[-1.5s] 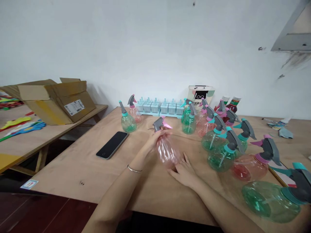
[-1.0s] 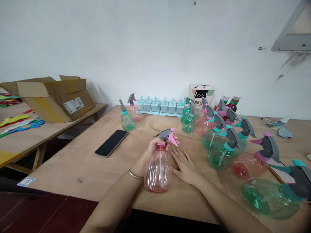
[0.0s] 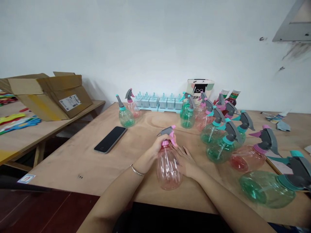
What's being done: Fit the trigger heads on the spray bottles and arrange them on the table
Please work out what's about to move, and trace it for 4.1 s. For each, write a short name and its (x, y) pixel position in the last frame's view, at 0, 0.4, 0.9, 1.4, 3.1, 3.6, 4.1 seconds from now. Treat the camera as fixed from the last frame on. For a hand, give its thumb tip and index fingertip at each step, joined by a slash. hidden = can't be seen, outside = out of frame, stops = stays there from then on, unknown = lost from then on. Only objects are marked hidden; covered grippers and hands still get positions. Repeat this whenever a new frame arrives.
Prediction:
pink spray bottle: (168, 164) (168, 166) (165, 163) (166, 152) hidden (146, 109) (146, 109)
left hand: (173, 140)/(175, 142) (172, 137)/(174, 141) (168, 133)/(171, 136) (165, 130)/(167, 130) unknown

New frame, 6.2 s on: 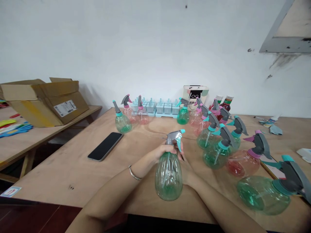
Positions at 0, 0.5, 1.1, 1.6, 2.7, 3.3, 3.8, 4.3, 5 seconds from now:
pale green spray bottle: hidden (169, 157) (137, 134) (135, 125) (137, 122) stops
dark green spray bottle: (183, 115) (183, 115) (183, 115) (183, 115) (185, 114) (181, 116) (165, 148) (170, 163) (165, 171)
right hand: (167, 169)/(165, 161) (167, 169)/(165, 156) (166, 169)/(168, 154) unknown

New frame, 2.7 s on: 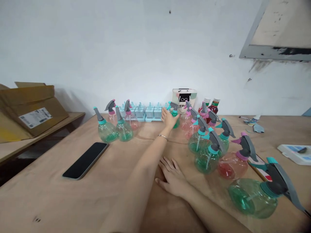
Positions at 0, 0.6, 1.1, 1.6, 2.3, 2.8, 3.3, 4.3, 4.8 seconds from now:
dark green spray bottle: (174, 118) (171, 121) (153, 158) (158, 175) (153, 186) (151, 175) (152, 179) (107, 146) (108, 145)
left hand: (179, 115)/(165, 106) (173, 114)/(161, 107) (150, 140)/(157, 136) (160, 156)/(164, 149) (159, 165)/(170, 156) (155, 156)/(162, 152) (158, 158)/(165, 153) (109, 134)/(104, 133) (110, 133)/(106, 132)

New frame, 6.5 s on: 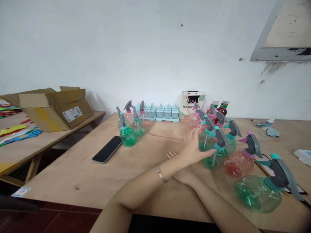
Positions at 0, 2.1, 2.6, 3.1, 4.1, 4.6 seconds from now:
pale green spray bottle: (215, 155) (168, 171) (170, 172) (172, 172) (153, 160) (119, 153)
left hand: (215, 151)/(203, 128) (173, 149)/(180, 145) unknown
right hand: (168, 167)/(166, 155) (174, 158)/(174, 147) stops

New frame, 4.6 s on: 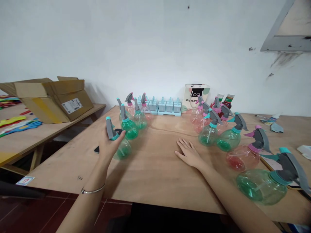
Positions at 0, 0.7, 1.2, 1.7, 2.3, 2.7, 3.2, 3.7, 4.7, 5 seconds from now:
pale green spray bottle: (121, 145) (120, 138) stops
pale green spray bottle: (208, 132) (208, 132) (208, 132) (211, 129) (172, 145) (165, 162) (171, 162) (172, 166) (133, 165) (106, 166)
left hand: (125, 131)/(114, 124) (129, 137)/(107, 127) (203, 140)/(193, 120) (223, 131)/(212, 117) (178, 128)/(180, 122) (171, 144)/(174, 141) (172, 144)/(176, 141) (174, 146)/(180, 141) (148, 153)/(149, 140) (110, 146)/(106, 139)

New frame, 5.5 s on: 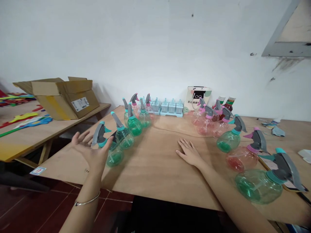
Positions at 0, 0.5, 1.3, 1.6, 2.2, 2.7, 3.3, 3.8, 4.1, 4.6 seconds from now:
pink spray bottle: (206, 125) (206, 125) (203, 123) (184, 137) (168, 139) (180, 159) (181, 162) (179, 163) (178, 163) (176, 167)
right hand: (177, 151)/(179, 142) (184, 144)/(183, 138) (196, 125)/(210, 124) (179, 140)/(191, 132) (180, 146)/(174, 142) (189, 142)/(194, 137) stops

